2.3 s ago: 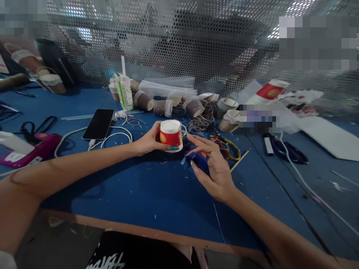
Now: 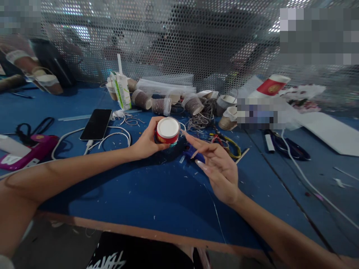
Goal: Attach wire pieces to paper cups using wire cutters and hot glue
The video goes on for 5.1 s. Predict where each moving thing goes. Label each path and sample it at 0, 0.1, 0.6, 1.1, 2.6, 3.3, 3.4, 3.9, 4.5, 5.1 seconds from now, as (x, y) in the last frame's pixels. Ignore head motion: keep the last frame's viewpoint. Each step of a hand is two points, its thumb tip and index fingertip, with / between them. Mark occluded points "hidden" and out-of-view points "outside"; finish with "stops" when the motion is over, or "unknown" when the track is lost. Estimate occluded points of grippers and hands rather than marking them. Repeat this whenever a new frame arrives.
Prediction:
right hand: (197, 161)/(198, 154) (196, 162)/(197, 155) (196, 160)/(196, 157) (201, 162)/(197, 159) (204, 160)/(200, 159) (203, 160)/(197, 158) (202, 161)/(195, 159) (203, 164)/(196, 161) stops

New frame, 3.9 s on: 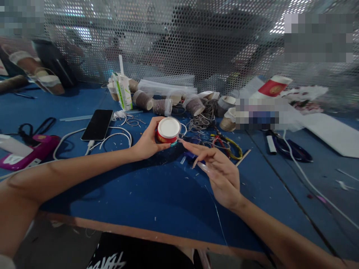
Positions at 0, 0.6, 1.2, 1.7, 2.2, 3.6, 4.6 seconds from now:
red and white paper cup: (168, 131) (169, 131) (169, 131) (174, 142) (174, 143) (165, 131) (171, 143)
left hand: (171, 144)/(167, 121) (172, 145)/(167, 121) (172, 145)/(168, 121) (172, 156)/(178, 130) (171, 157)/(179, 132) (162, 133)/(170, 130) (173, 162)/(180, 133)
right hand: (205, 166)/(197, 162) (204, 167)/(196, 165) (205, 166)/(197, 163) (198, 168)/(192, 157) (192, 172)/(187, 162) (183, 158)/(200, 145) (180, 164)/(183, 136)

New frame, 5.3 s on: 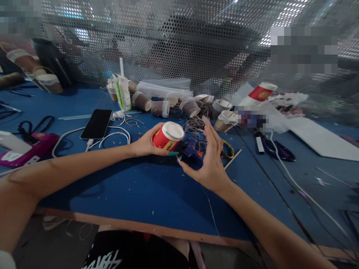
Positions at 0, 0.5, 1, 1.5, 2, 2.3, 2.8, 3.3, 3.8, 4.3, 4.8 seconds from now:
red and white paper cup: (168, 137) (166, 139) (166, 133) (165, 129) (165, 128) (166, 130) (169, 137) stops
blue hot glue gun: (193, 155) (193, 155) (193, 155) (193, 155) (199, 150) (228, 136) (206, 162) stops
left hand: (170, 154)/(173, 126) (165, 153)/(173, 135) (169, 147)/(173, 128) (169, 144)/(168, 125) (164, 144)/(170, 129) (168, 147)/(171, 128) (169, 153)/(177, 135) (169, 154)/(175, 135) stops
right hand: (181, 158)/(204, 124) (176, 160)/(186, 131) (179, 165)/(186, 133) (194, 157)/(189, 145) (196, 153)/(200, 151) (211, 138)/(209, 149) (191, 163)/(195, 162) (192, 163)/(199, 166) (192, 163)/(201, 167) (194, 162)/(201, 167) (195, 160)/(202, 167)

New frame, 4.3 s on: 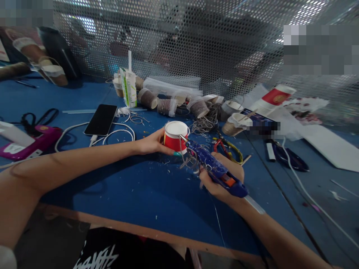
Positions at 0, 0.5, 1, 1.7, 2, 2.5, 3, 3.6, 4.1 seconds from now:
red and white paper cup: (176, 137) (176, 137) (175, 137) (175, 138) (175, 138) (175, 140) (175, 142) (169, 121) (161, 93)
blue hot glue gun: (215, 168) (216, 167) (218, 165) (219, 162) (220, 162) (220, 161) (219, 156) (230, 143) (235, 142)
left hand: (175, 156)/(182, 136) (176, 156)/(182, 138) (174, 155)/(182, 136) (173, 156)/(181, 135) (173, 156)/(181, 136) (172, 157)/(183, 135) (171, 160)/(183, 139) (163, 132)/(176, 120) (162, 108)/(169, 92)
right hand: (202, 166)/(210, 174) (203, 165)/(211, 173) (206, 163)/(213, 173) (205, 161)/(213, 170) (206, 161)/(215, 170) (207, 160)/(216, 171) (207, 155)/(215, 163) (217, 143)/(222, 146) (226, 144)/(239, 141)

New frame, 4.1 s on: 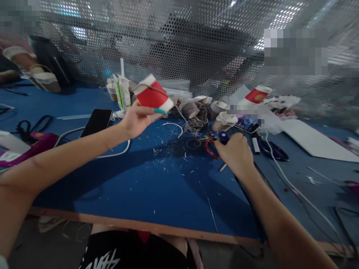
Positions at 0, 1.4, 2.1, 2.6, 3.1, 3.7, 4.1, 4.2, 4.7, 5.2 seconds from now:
red and white paper cup: (153, 96) (172, 143) (172, 142) (174, 147) (174, 148) (175, 150) (175, 151) (175, 151) (175, 149) (169, 136)
blue hot glue gun: (223, 138) (223, 159) stops
thin brown wire piece: hidden (185, 142) (185, 141) (190, 141) (190, 141) (190, 141) (190, 142) (190, 142) (193, 140) (185, 145)
left hand: (154, 110)/(160, 96) (171, 156)/(178, 142) (173, 156)/(175, 127) (169, 162)/(178, 132) (169, 164)/(179, 136) (167, 165)/(179, 137) (168, 166)/(180, 139) (168, 166)/(180, 139) (169, 164)/(179, 137) (172, 150)/(169, 130)
right hand: (216, 140)/(227, 137) (187, 148)/(192, 141) (188, 145)/(194, 155) (199, 139)/(197, 149) (198, 139)/(197, 149) (194, 140)/(196, 149) (192, 140)/(195, 149) (192, 141)/(195, 149) (198, 136)/(198, 137) (204, 144)/(193, 147)

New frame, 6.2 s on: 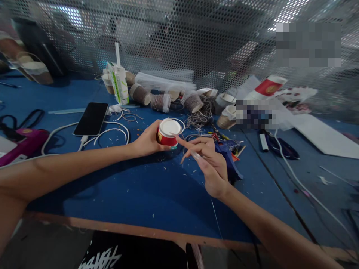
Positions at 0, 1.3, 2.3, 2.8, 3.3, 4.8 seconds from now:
red and white paper cup: (169, 132) (170, 134) (172, 139) (173, 141) (174, 144) (175, 147)
thin brown wire piece: hidden hidden (187, 139) (188, 144) (193, 149) (196, 147)
left hand: (172, 148)/(168, 127) (171, 148)/(168, 129) (175, 151)/(178, 135) (175, 156)/(179, 135) (173, 156)/(182, 138) (171, 157)/(184, 142)
right hand: (194, 155)/(182, 161) (194, 161)/(180, 157) (183, 148)/(186, 136) (187, 146)/(192, 143) (201, 144)/(194, 157) (202, 140)/(200, 158)

